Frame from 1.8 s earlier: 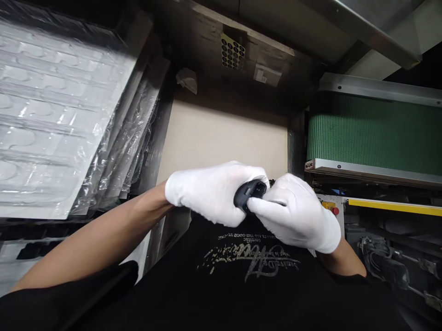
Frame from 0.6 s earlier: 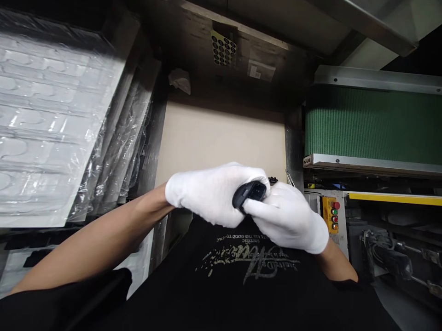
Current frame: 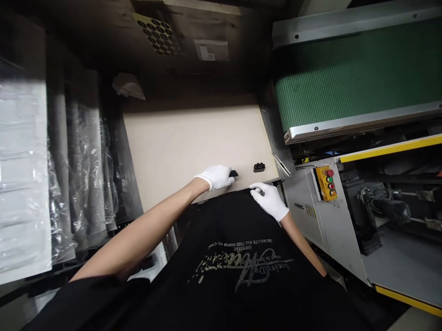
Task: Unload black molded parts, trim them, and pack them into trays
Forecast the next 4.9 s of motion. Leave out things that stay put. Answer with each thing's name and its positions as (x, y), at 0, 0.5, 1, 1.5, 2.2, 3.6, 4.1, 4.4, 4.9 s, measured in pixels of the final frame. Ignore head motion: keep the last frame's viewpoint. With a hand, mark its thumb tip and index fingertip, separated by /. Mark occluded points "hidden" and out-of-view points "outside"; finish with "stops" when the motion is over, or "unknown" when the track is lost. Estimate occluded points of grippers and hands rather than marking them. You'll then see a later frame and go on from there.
black molded part: (233, 174) hidden hidden hidden hidden (244, 171) (244, 171) (243, 171) (240, 170)
black molded part: (259, 167) (259, 167) (259, 167) (259, 167) (259, 167) (259, 167) (259, 167) (259, 167) (279, 175)
black molded part: hidden hidden (424, 198) (424, 195) (436, 197) (352, 189) (189, 176) (191, 176) (199, 175)
black molded part: hidden hidden (437, 224) outside outside (348, 197) (206, 177) stops
right hand: (251, 192)/(247, 190) (282, 228)/(280, 227) (417, 242)/(421, 246) (434, 217)/(433, 218) (440, 218)/(440, 220) (345, 198)/(337, 199) (208, 180)/(209, 178) (229, 176)/(224, 167) (276, 179)/(275, 172)

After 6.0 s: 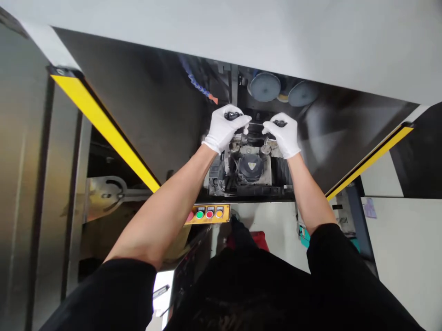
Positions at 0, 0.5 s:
left hand: (252, 119)/(242, 121) (255, 128)/(243, 128)

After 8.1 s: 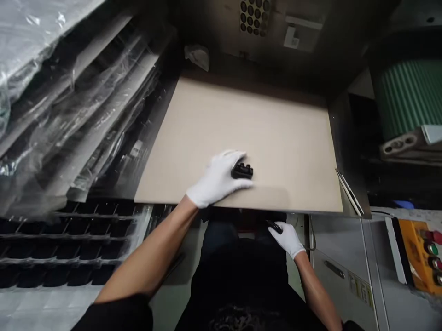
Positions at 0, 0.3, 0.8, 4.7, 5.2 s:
black molded part: (242, 171) (231, 217) (221, 242) hidden hidden
black hand tool with thin metal tip: (274, 226) (282, 260) (275, 261) hidden hidden
left hand: (250, 184)/(245, 158) (243, 215)/(239, 201) (228, 241)/(224, 230) (288, 147)/(283, 149) unknown
right hand: (269, 226)/(271, 228) (276, 260)/(276, 256) (265, 263)/(275, 271) (291, 246)/(287, 246) (270, 223)/(267, 227)

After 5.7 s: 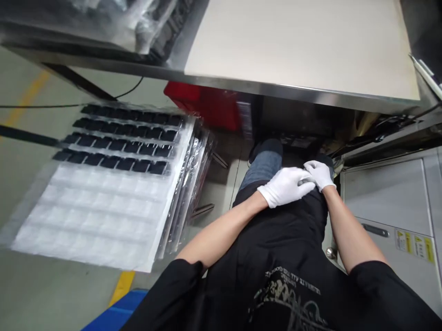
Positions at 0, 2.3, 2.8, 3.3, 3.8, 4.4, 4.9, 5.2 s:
stack of clear plastic strips: (245, 120) (245, 130) (250, 159) stops
left hand: (314, 183)/(313, 185) (250, 144)/(235, 127) (270, 205)/(250, 194) (269, 202)/(253, 194) (268, 209)/(245, 193) (268, 208)/(244, 192) (272, 205)/(245, 192) (269, 203)/(245, 192)
right hand: (307, 166)/(304, 167) (302, 185)/(299, 187) (270, 202)/(269, 204) (268, 202)/(265, 203) (268, 207)/(267, 207) (267, 205)/(267, 205) (272, 202)/(273, 203) (268, 202)/(271, 202)

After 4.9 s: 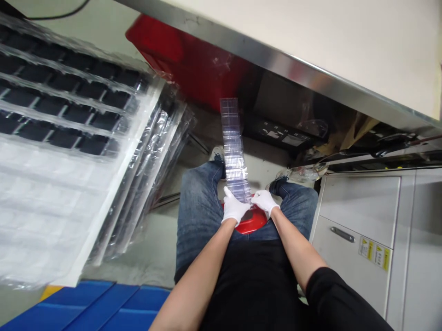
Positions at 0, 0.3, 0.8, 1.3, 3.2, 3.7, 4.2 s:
clear plastic sheet: hidden hidden (251, 170) (254, 160) (241, 95) (211, 68) (182, 42)
left hand: (252, 205)/(224, 187) (249, 202)/(225, 187) (245, 199)/(224, 187) (242, 197)/(225, 190) (246, 198)/(232, 188) stops
right hand: (253, 202)/(254, 203) (249, 201)/(252, 201) (256, 191)/(262, 194) (270, 194)/(273, 196) (295, 122)/(307, 127) unknown

